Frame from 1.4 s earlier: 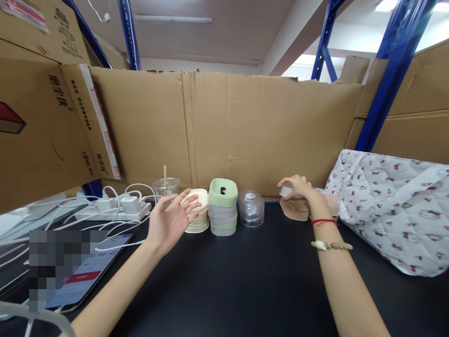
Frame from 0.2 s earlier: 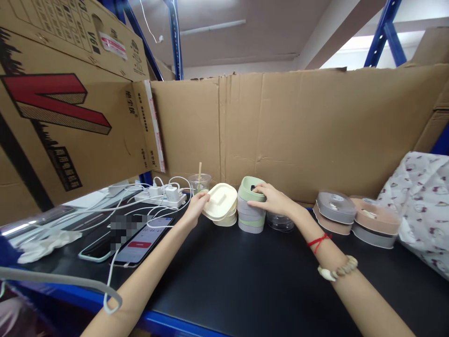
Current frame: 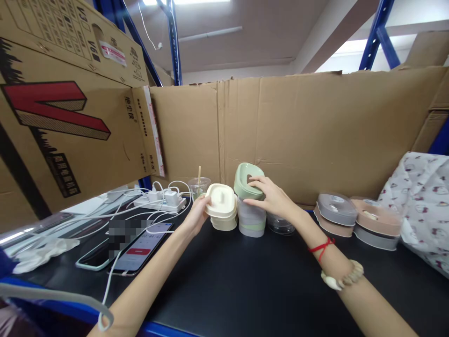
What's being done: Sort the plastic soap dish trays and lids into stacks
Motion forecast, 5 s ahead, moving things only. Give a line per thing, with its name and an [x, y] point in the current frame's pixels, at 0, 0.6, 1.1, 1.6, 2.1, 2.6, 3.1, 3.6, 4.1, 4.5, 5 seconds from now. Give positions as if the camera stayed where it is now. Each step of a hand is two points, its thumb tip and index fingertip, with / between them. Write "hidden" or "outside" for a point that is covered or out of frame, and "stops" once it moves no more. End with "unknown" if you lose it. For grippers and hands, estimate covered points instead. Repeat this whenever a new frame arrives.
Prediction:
green soap dish tray: [249, 181] [229, 196] [228, 205] [235, 203] [229, 202] [227, 194] [233, 199] [231, 202] [227, 198] [228, 199] [256, 171]
clear plastic lid: [280, 205] [280, 205] [280, 205] [270, 179] [228, 194] [229, 185] [236, 191] [231, 193] [227, 187] [228, 188] [258, 162]
left hand: [213, 204]/[212, 200] [225, 202]/[224, 186] [221, 197]/[222, 197] [224, 198]/[227, 191] [224, 193]/[224, 189] [224, 192]/[222, 185] [218, 193]/[231, 189] [209, 193]/[228, 189] [207, 192]/[224, 187] [208, 191]/[227, 187] [210, 184]/[220, 179]
right hand: [243, 203]/[244, 191] [233, 202]/[234, 173] [261, 192]/[263, 182] [258, 187]/[265, 174] [226, 207]/[224, 187] [221, 220]/[218, 183] [226, 217]/[225, 184] [231, 201]/[224, 184] [232, 201]/[224, 186] [233, 201]/[226, 189] [251, 191]/[252, 162]

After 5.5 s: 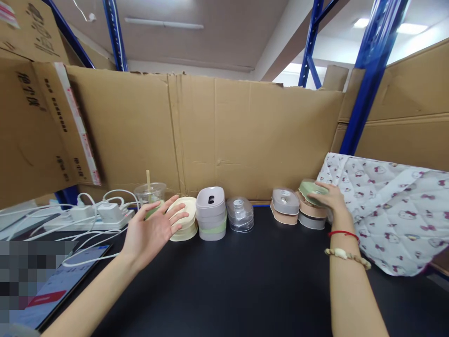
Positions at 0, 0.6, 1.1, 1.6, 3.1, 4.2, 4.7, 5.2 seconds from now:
lavender soap dish tray: [210, 199] [210, 199] [193, 205] [183, 211] [152, 235] [157, 271] [177, 295] [170, 247]
cream soap dish base: [185, 208] [185, 208] [165, 212] [157, 215] hidden hidden hidden hidden
clear plastic lid: [240, 207] [240, 207] [240, 207] [240, 207] [240, 207] [240, 207] [239, 211] [227, 191]
left hand: [164, 205]/[177, 195] [173, 210]/[174, 203] [163, 216]/[165, 200] [161, 216]/[163, 202] unknown
right hand: [306, 192]/[311, 184] [252, 175]/[252, 168] [206, 218]/[203, 205] [204, 215]/[199, 208] [181, 223]/[196, 209] [199, 214]/[201, 209] [229, 219]/[234, 206] [225, 206]/[231, 192]

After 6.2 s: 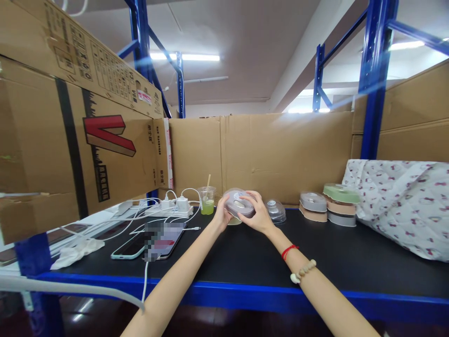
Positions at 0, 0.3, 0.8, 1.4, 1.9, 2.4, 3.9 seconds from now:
lavender soap dish tray: [239, 204] [237, 203] [259, 183] [309, 193] [313, 193] stops
clear plastic lid: [239, 199] [237, 199] [259, 178] [309, 188] [313, 188] stops
lavender soap dish tray: [251, 197] [251, 197] [251, 197] [251, 197] [251, 197] [249, 198] [232, 203]
left hand: [230, 196]/[234, 193] [224, 195]/[232, 193] [220, 194]/[224, 192] [230, 196]/[235, 195] [230, 205]/[231, 203] [225, 210]/[223, 206] [227, 193]/[229, 196]
right hand: [238, 215]/[238, 198] [245, 211]/[237, 197] [273, 196]/[256, 184] [305, 198]/[310, 186] [266, 200]/[266, 188] [250, 208]/[248, 205] [249, 196]/[245, 200]

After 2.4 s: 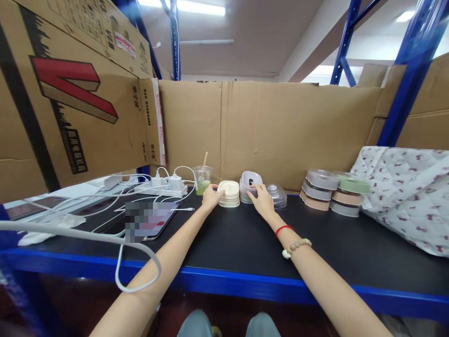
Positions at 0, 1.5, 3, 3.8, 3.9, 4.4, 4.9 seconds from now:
lavender soap dish tray: [250, 182] [231, 185] [235, 188] [233, 190] stops
clear plastic lid: [276, 193] [276, 193] [236, 182] [233, 184] [233, 183] [234, 185] [236, 187]
left hand: [223, 193]/[220, 188] [225, 174]/[227, 178] [227, 175]/[238, 179] [228, 180]/[235, 183] [227, 181]/[233, 182] [227, 176]/[232, 181] [218, 182]/[236, 183]
right hand: [249, 193]/[248, 189] [250, 179]/[245, 184] [235, 192]/[237, 178] [233, 195]/[234, 182] [233, 196]/[234, 182] [230, 200]/[239, 176] [232, 195]/[234, 182]

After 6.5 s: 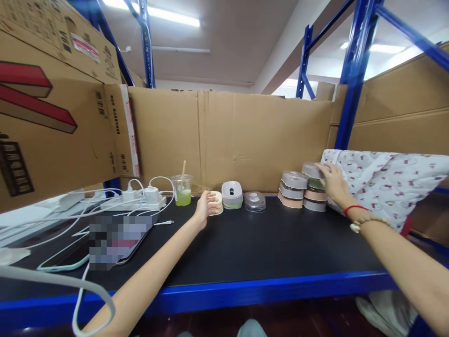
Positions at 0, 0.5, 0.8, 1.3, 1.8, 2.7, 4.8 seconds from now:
lavender soap dish tray: [314, 171] [323, 173] stops
clear plastic lid: [314, 167] [323, 168] stops
lavender soap dish tray: [232, 191] [232, 191] [232, 191] [236, 188] [213, 192] [223, 204] [214, 196]
cream soap dish base: [215, 198] [215, 198] [215, 198] [206, 205] [203, 199] [215, 187] hidden
left hand: [209, 192]/[214, 194] [212, 201]/[214, 199] [204, 203]/[202, 203] [198, 204]/[195, 202] [211, 187]/[213, 192] [223, 194]/[218, 195] [207, 194]/[206, 194]
right hand: [317, 176]/[312, 165] [278, 181]/[275, 173] [227, 205]/[225, 196] [231, 203]/[227, 191] [215, 207]/[208, 199] [231, 189]/[230, 185] [242, 194]/[243, 184]

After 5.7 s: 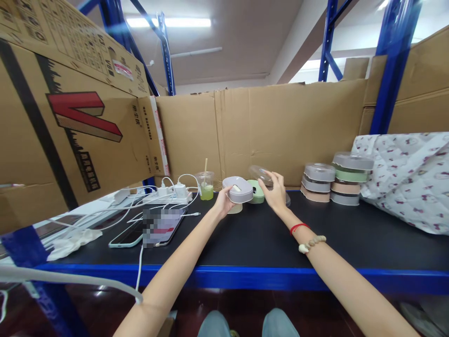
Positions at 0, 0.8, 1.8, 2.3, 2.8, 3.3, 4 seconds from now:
lavender soap dish tray: [238, 189] [238, 190] [236, 180] [307, 162] [319, 162] stops
clear plastic lid: [262, 175] [238, 184] [237, 175] [308, 157] [319, 156] stops
green soap dish tray: [256, 191] [256, 191] [256, 191] [256, 191] [256, 191] [252, 189] [249, 182]
cream soap dish base: [235, 207] [235, 207] [235, 207] [235, 207] [235, 207] [228, 200] [224, 193]
right hand: [259, 180]/[262, 173] [240, 190]/[238, 182] [248, 194]/[235, 179] [316, 173]/[300, 159] [315, 169]/[315, 155] [254, 199]/[252, 190] [250, 192]/[247, 182]

